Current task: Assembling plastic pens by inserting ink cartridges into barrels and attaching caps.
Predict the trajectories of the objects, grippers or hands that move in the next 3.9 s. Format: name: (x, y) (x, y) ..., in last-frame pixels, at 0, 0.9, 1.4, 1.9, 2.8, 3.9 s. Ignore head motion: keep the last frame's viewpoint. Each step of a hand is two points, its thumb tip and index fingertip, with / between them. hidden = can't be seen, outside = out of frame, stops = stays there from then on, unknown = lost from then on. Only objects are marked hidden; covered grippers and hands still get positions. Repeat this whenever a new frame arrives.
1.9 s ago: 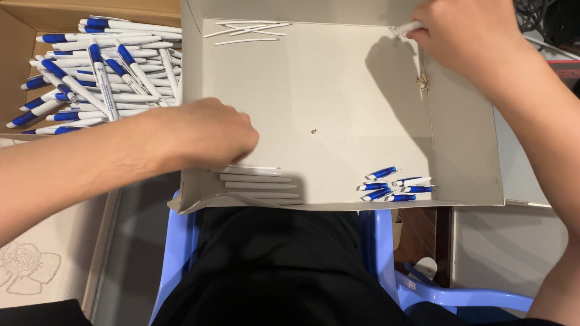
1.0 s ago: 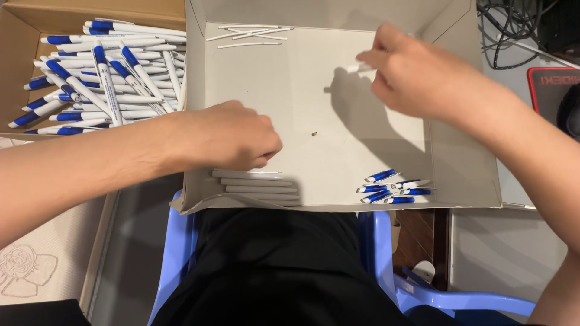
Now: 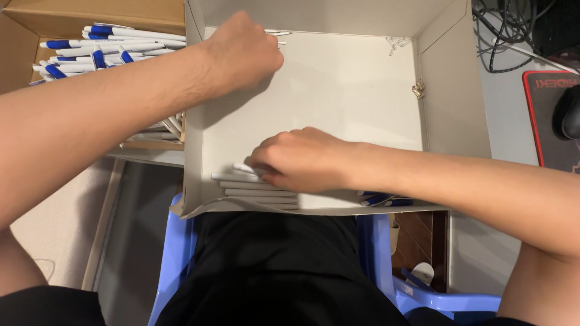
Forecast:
thin white ink cartridge: (277, 43) (273, 42) (275, 40) (249, 38) (249, 38) hidden
white pen with printed barrel: (130, 60) (130, 60) (130, 60) (130, 60) (139, 83) (324, 108)
left hand: (248, 62)/(248, 73) (230, 47)/(235, 58) (234, 45)/(235, 57) (125, 15)/(125, 13) (109, 54)/(127, 54) (302, 102)/(302, 97)
right hand: (266, 169)/(263, 172) (341, 115)/(340, 116) (443, 49)/(445, 58) (379, 140)/(383, 122) (363, 212)/(366, 185) (346, 100)/(335, 95)

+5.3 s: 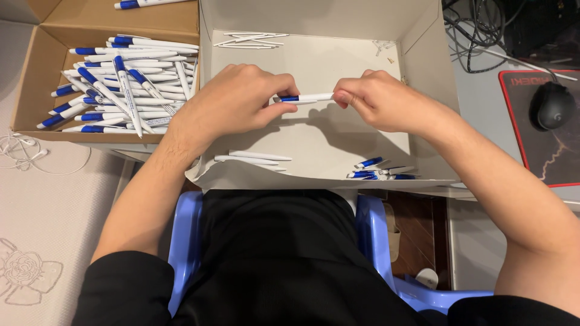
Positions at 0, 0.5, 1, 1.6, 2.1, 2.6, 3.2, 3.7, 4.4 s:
white pen with printed barrel: (315, 98) (317, 99) (316, 100) (318, 97) (318, 99) (320, 117) (322, 109) (322, 106) (326, 103)
left hand: (292, 111)/(290, 100) (293, 105)/(278, 118) (292, 107)/(292, 113) (289, 99)/(284, 117) (290, 99)/(281, 117) (295, 120)/(280, 133) (287, 111)/(277, 128) stops
right hand: (339, 94)/(347, 110) (336, 93)/(345, 108) (332, 103)/(332, 107) (337, 97)/(339, 102) (340, 98)/(348, 113) (343, 120)/(347, 127) (355, 110)/(366, 126) (360, 100)/(360, 116) (357, 104)/(358, 108)

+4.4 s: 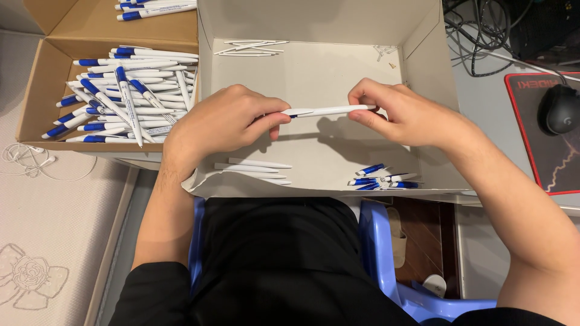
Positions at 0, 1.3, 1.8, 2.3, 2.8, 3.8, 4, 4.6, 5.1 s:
white pen with printed barrel: (324, 111) (318, 124) (319, 127) (323, 127) (319, 140) (321, 135) (320, 136) (322, 133) (326, 128)
left hand: (282, 118)/(275, 134) (285, 129)/(282, 139) (282, 134)/(291, 134) (282, 134)/(289, 139) (278, 144)/(284, 152) (280, 142)/(287, 148) (282, 144)/(288, 145) (282, 138)/(287, 147) (281, 140)/(287, 139)
right hand: (355, 112)/(357, 115) (351, 118)/(358, 134) (349, 124)/(357, 135) (348, 132)/(356, 133) (349, 139)/(349, 153) (351, 135)/(353, 139) (349, 131)/(353, 142) (350, 133)/(354, 137) (350, 130)/(342, 133)

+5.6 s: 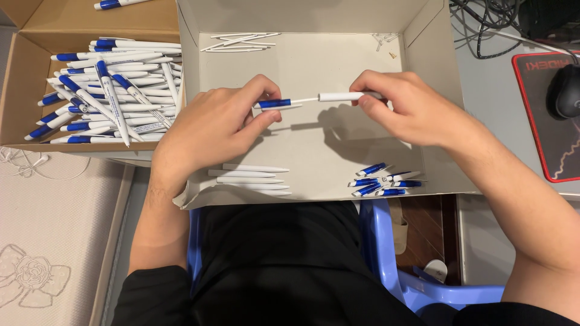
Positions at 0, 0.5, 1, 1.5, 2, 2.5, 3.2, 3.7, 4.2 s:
white pen with printed barrel: (346, 96) (360, 83) (370, 75) (377, 66) (314, 130) (253, 175) (260, 149) (254, 166) (254, 166)
blue pen cap with white clip: (275, 104) (268, 84) (254, 74) (248, 66) (247, 64) (247, 67) (249, 68) (250, 71) (253, 72)
thin white ink cartridge: (305, 100) (310, 85) (305, 73) (302, 55) (303, 51) (305, 56) (307, 57) (291, 64) (308, 65)
small metal spring: hidden hidden (335, 71) (336, 47) (337, 42) (338, 48) (339, 50) hidden hidden
left hand: (275, 114)/(270, 103) (257, 87)/(261, 97) (243, 76)/(248, 90) (236, 70)/(243, 87) (236, 70)/(242, 85) (237, 69)/(242, 86) (238, 70)/(244, 87) (239, 72)/(246, 91) (240, 76)/(249, 93)
right hand: (364, 98)/(356, 103) (386, 83)/(372, 101) (398, 78)/(387, 97) (402, 72)/(393, 94) (330, 133)/(317, 126) (270, 173)/(277, 174) (269, 150)/(276, 151) (282, 101)/(291, 103) (323, 66)/(312, 62)

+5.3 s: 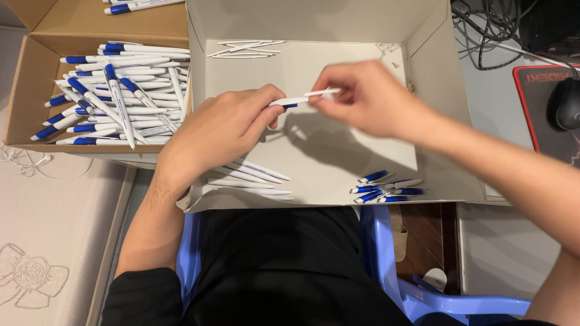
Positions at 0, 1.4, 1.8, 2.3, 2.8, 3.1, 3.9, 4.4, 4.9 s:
blue pen cap with white clip: (287, 103) (305, 124) (372, 165) (378, 163) (378, 163) (378, 163) (378, 163) (378, 163) (377, 171)
thin white ink cartridge: (326, 91) (317, 137) (379, 168) (360, 144) (321, 123) (309, 109) (268, 66) (258, 71) (251, 48)
small metal spring: hidden hidden hidden hidden hidden hidden hidden (379, 51) (365, 90)
left hand: (276, 107)/(277, 114) (288, 138)/(290, 114) (284, 134)/(282, 121) (282, 134)/(281, 122) (306, 127)/(286, 138) (265, 117)/(259, 127) (238, 82)/(233, 90) (224, 67)/(219, 76) (212, 47)/(221, 52)
right hand: (311, 99)/(316, 105) (311, 132)/(328, 137) (379, 170)/(394, 167) (375, 147)/(374, 145) (337, 128)/(324, 112) (342, 112)/(331, 99) (390, 38)/(351, 38) (400, 51)/(387, 53) (377, 165)/(376, 173)

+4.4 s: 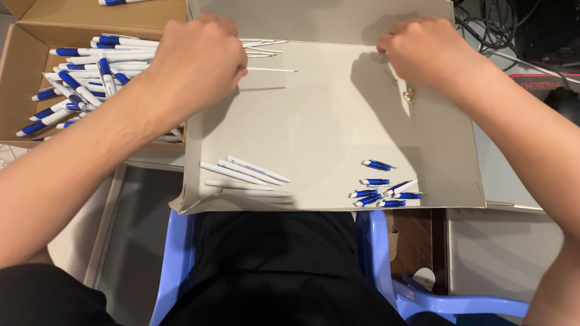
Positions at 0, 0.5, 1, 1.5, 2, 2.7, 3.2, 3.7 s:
blue pen cap with white clip: (378, 165) (379, 174) stops
thin white ink cartridge: (263, 70) (254, 46) (264, 45) (247, 46) stops
small metal spring: (382, 54) (369, 92) (379, 77) (387, 64) (394, 53) stops
white pen with blue cap: (151, 101) (151, 101) (151, 101) (151, 101) (151, 101) (151, 101) (148, 92) outside
left hand: (228, 65)/(222, 73) (214, 43)/(223, 48) (231, 45)/(233, 53) (222, 27)/(215, 31) (160, 17)/(155, 24) (127, 82)/(136, 77) (126, 68)/(127, 65) (111, 21)/(114, 11)
right hand: (403, 56)/(389, 56) (379, 168)/(377, 176) (351, 99)/(363, 104) (428, 52)/(419, 61) (419, 52)/(409, 60) (377, 128)/(378, 127) (369, 134)/(369, 136) (360, 130)/(355, 122)

